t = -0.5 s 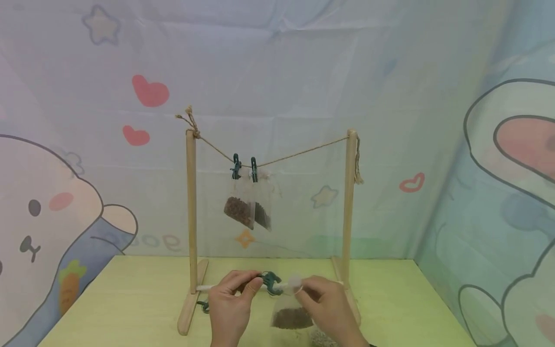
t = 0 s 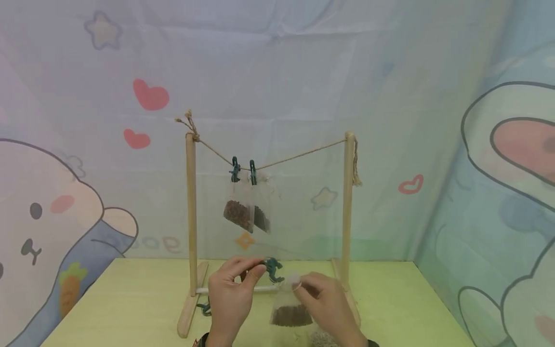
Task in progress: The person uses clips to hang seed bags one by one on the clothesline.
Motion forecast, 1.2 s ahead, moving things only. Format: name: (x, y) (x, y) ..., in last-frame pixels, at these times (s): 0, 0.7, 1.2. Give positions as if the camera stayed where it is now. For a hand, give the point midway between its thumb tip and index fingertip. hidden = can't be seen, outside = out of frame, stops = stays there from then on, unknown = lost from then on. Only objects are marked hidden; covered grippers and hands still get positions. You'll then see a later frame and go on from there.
green plastic clip: (273, 269) (279, 195) (271, 166)
mesh bag of brown seeds: (291, 306) (297, 247) (296, 219)
left hand: (274, 255) (286, 188) (280, 160)
right hand: (297, 275) (304, 225) (303, 199)

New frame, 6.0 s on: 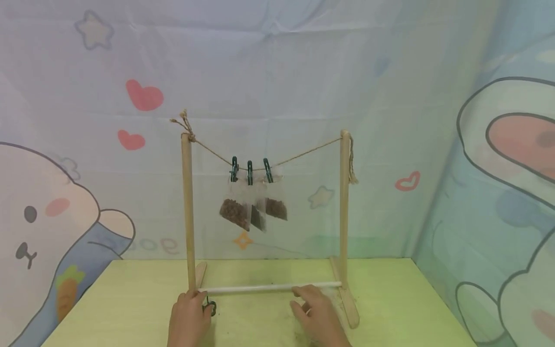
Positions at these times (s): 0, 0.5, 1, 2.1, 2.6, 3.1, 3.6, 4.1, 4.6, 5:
green plastic clip: (210, 307) (211, 307) (214, 313) (240, 309) (262, 323) (261, 309) (259, 309) (246, 301) stops
left hand: (223, 290) (226, 303) (223, 307) (245, 295) (267, 303) (270, 290) (272, 292) (262, 281) stops
right hand: (296, 285) (278, 298) (278, 299) (274, 298) (268, 309) (269, 297) (271, 295) (320, 277) (336, 284) (334, 293)

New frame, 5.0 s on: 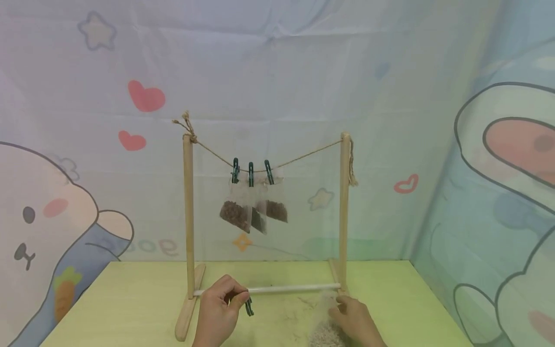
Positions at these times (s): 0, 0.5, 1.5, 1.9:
green plastic clip: (248, 304) (251, 306) (277, 246) (288, 194)
mesh bag of pale seeds: (327, 327) (328, 331) (331, 291) (328, 255)
left hand: (262, 286) (264, 287) (288, 233) (297, 186)
right hand: (333, 295) (332, 299) (332, 264) (330, 230)

